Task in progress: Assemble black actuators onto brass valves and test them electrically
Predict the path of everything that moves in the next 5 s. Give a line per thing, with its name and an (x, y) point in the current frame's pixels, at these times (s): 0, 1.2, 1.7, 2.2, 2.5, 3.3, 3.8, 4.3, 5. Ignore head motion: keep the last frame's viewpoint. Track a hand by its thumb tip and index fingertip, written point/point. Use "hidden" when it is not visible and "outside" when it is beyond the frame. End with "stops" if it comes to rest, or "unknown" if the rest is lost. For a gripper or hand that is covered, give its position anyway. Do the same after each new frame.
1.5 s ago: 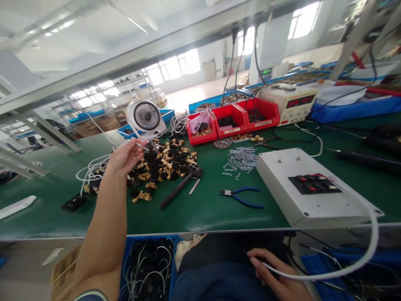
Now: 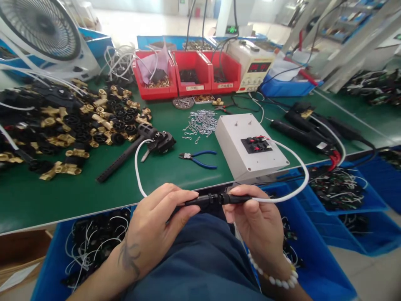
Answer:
black actuator with white cable: (163, 143) (160, 144) (167, 146) (183, 167) (184, 174) (180, 179) (182, 185) (181, 187) (168, 186)
white test cable with black connector: (302, 186) (283, 186) (269, 176) stops
black hammer: (127, 153) (127, 153) (127, 153) (127, 153) (127, 153) (127, 153) (92, 137) (35, 150) (38, 164)
left hand: (194, 202)/(194, 197) (196, 221)/(195, 215) (166, 151)/(161, 145) (171, 172)/(164, 167) (171, 176)/(164, 174) (136, 159)/(124, 147) (95, 159)/(85, 151) (50, 166)/(26, 158) (172, 181)/(178, 177)
right hand: (248, 198)/(230, 191) (219, 240)/(219, 251) (248, 113)/(243, 108) (238, 118)/(234, 123) (244, 109)/(240, 115) (191, 204)/(204, 157) (193, 213)/(208, 165) (189, 214)/(203, 166) (174, 210)/(176, 161)

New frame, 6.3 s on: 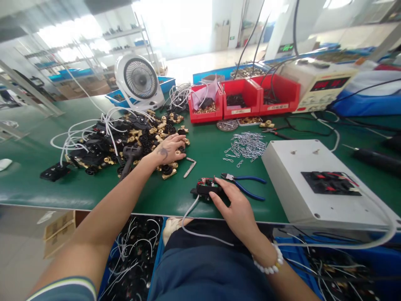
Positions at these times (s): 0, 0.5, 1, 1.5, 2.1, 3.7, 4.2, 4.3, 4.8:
black actuator with white cable: (208, 188) (204, 187) (200, 183) (200, 183) (200, 183) (191, 180) (203, 187) (207, 188) (211, 191)
brass valve with black collar: hidden (161, 180) (206, 219) (216, 223) (224, 223) (227, 228) (209, 218) (210, 221) (213, 217)
left hand: (184, 154)/(184, 149) (170, 178)/(165, 171) (211, 237)/(209, 202) (213, 234)/(213, 203) (213, 233)/(213, 212) (181, 162)/(192, 170) unknown
right hand: (211, 191)/(212, 179) (207, 191)/(213, 175) (225, 195)/(204, 231) (240, 222)/(206, 223) (226, 230)/(216, 202) (228, 232)/(218, 206) (211, 226)/(209, 205) (214, 224)/(210, 208) (215, 214)/(215, 200)

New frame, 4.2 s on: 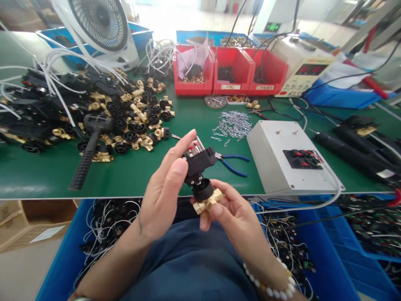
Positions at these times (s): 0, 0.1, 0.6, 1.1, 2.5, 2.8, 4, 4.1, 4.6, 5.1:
black actuator with white cable: (200, 164) (204, 165) (209, 168) (236, 159) (213, 167) (228, 179) (197, 165) stops
brass valve with black collar: (207, 196) (209, 199) (212, 195) (237, 188) (218, 194) (233, 213) (203, 184) stops
right hand: (211, 204)/(205, 183) (216, 202)/(206, 186) (217, 192)/(212, 177) (253, 179)/(236, 173) (227, 188)/(220, 179) (273, 166)/(234, 154) (232, 146)/(227, 147) (232, 149)/(227, 149) (219, 140)/(217, 141) unknown

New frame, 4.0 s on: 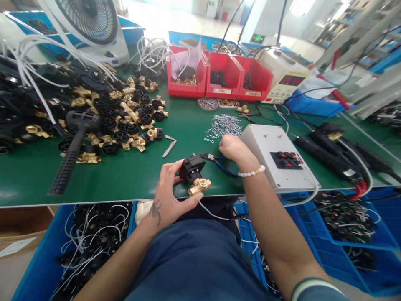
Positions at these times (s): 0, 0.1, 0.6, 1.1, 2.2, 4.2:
blue-handled pliers: (221, 163) (221, 163) (221, 163) (221, 163) hidden (229, 166)
small metal retaining clip: hidden hidden (207, 140) hidden (205, 169) (197, 172)
left hand: (199, 192)/(189, 162) (199, 192)/(189, 161) (199, 191)/(190, 161) (200, 192)/(190, 161) (210, 192)/(198, 158) (202, 189)/(194, 156)
right hand: (225, 148)/(219, 148) (224, 150)/(220, 150) (212, 141)/(210, 142) unknown

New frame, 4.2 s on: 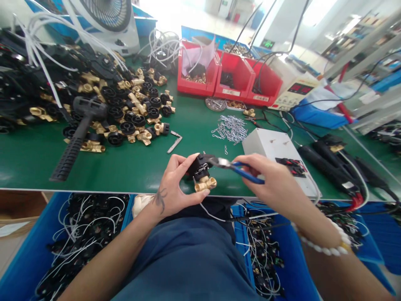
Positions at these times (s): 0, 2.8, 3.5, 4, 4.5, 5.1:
blue-handled pliers: (237, 167) (312, 148) (311, 151) (231, 175) (323, 147) (237, 166)
right hand: (240, 170)/(234, 165) (263, 152)/(248, 144) (261, 155)/(259, 151) (237, 177)/(232, 173) (268, 155)/(266, 150) (237, 169)/(233, 165)

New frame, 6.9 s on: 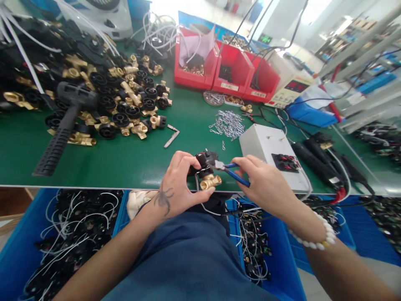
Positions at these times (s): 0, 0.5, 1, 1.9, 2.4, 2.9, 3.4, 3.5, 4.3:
blue-handled pliers: (229, 169) (273, 157) (300, 156) (245, 169) (311, 155) (230, 171) (294, 152) (233, 169) (230, 171)
right hand: (242, 166)/(238, 162) (255, 156)/(252, 153) (262, 154)/(257, 149) (247, 166)/(239, 165) (267, 154)/(264, 151) (238, 171)/(231, 170) (261, 157)/(258, 155) (247, 165)/(243, 161) (241, 169)/(233, 169)

